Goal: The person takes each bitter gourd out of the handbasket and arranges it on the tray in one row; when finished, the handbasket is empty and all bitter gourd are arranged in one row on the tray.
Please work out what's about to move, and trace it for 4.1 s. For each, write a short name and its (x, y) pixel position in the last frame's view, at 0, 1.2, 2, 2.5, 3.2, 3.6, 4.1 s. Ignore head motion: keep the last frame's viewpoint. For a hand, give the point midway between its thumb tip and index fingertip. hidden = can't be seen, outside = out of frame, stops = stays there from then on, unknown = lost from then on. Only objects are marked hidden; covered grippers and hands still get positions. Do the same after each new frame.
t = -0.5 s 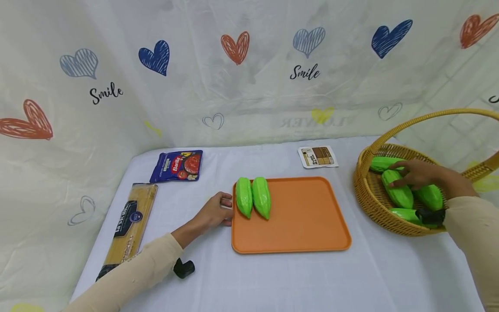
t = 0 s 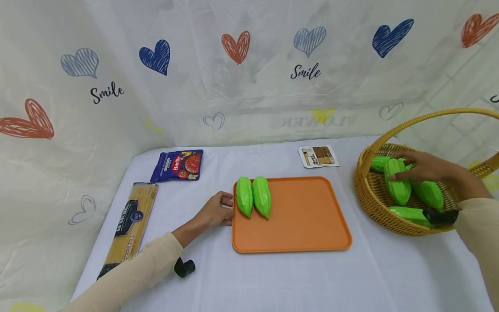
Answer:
green bitter gourd: (398, 181) (390, 191) (358, 198) (338, 201) (322, 203) (316, 203) (309, 205)
right hand: (400, 168) (385, 176) (353, 183) (334, 187) (321, 189) (315, 190) (307, 189)

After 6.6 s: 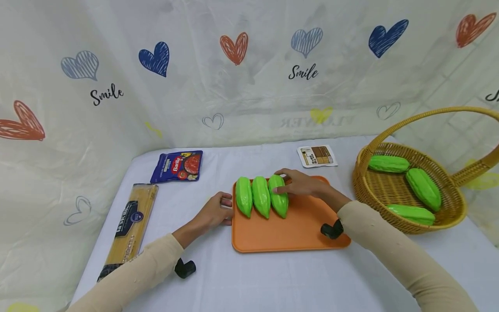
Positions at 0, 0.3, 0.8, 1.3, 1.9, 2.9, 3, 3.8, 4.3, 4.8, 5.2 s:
right hand: (281, 182) (281, 182) (284, 181) (296, 178) (320, 188) (388, 177) (392, 173) (412, 165) (415, 168) (414, 177) (411, 182)

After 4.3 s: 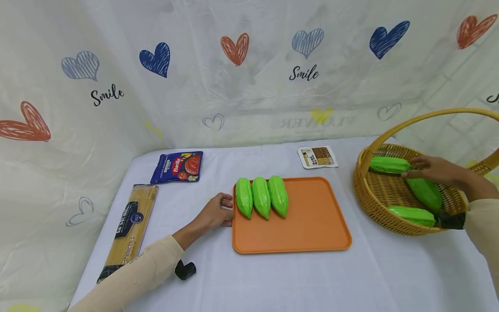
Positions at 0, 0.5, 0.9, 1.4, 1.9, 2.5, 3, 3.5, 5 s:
green bitter gourd: (424, 191) (419, 192) (419, 195) (419, 194) (415, 186) (409, 182) (398, 188) (377, 192) (320, 201)
right hand: (416, 169) (415, 179) (412, 184) (412, 183) (411, 172) (404, 166) (393, 169) (373, 175) (318, 186)

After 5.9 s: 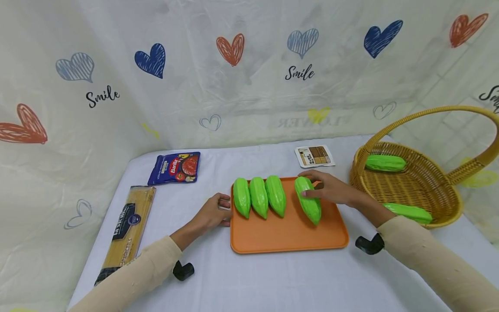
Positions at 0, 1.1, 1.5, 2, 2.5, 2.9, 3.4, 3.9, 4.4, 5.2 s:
green bitter gourd: (308, 199) (301, 197) (298, 196) (294, 195) stops
right hand: (307, 186) (300, 183) (297, 181) (294, 181) (294, 181) (295, 181) (306, 173) (323, 176) (343, 183) (385, 170)

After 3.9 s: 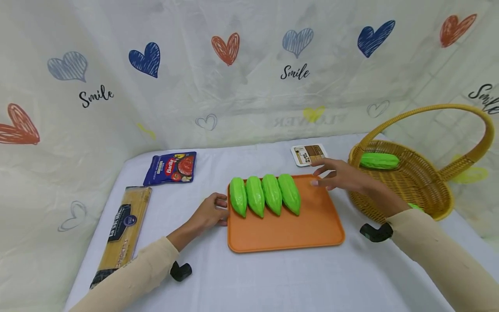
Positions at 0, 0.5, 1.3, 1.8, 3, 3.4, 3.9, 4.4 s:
right hand: (318, 174) (338, 181) (379, 168) (380, 158) (385, 161) (391, 155) (384, 156) (381, 160)

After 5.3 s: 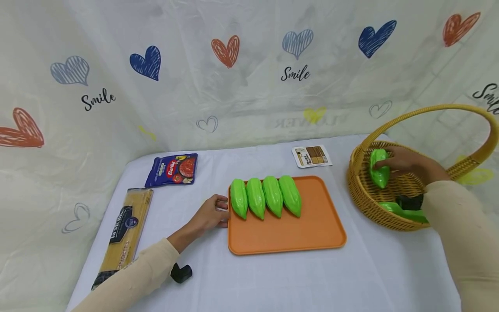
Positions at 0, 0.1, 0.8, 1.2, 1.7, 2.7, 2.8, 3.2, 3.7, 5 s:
green bitter gourd: (380, 167) (381, 167) (385, 170) (386, 176) (391, 184) (375, 196) (372, 196) (362, 196) (349, 195) (317, 194)
right hand: (387, 157) (387, 156) (391, 158) (390, 163) (393, 170) (376, 181) (374, 182) (365, 182) (351, 182) (321, 182)

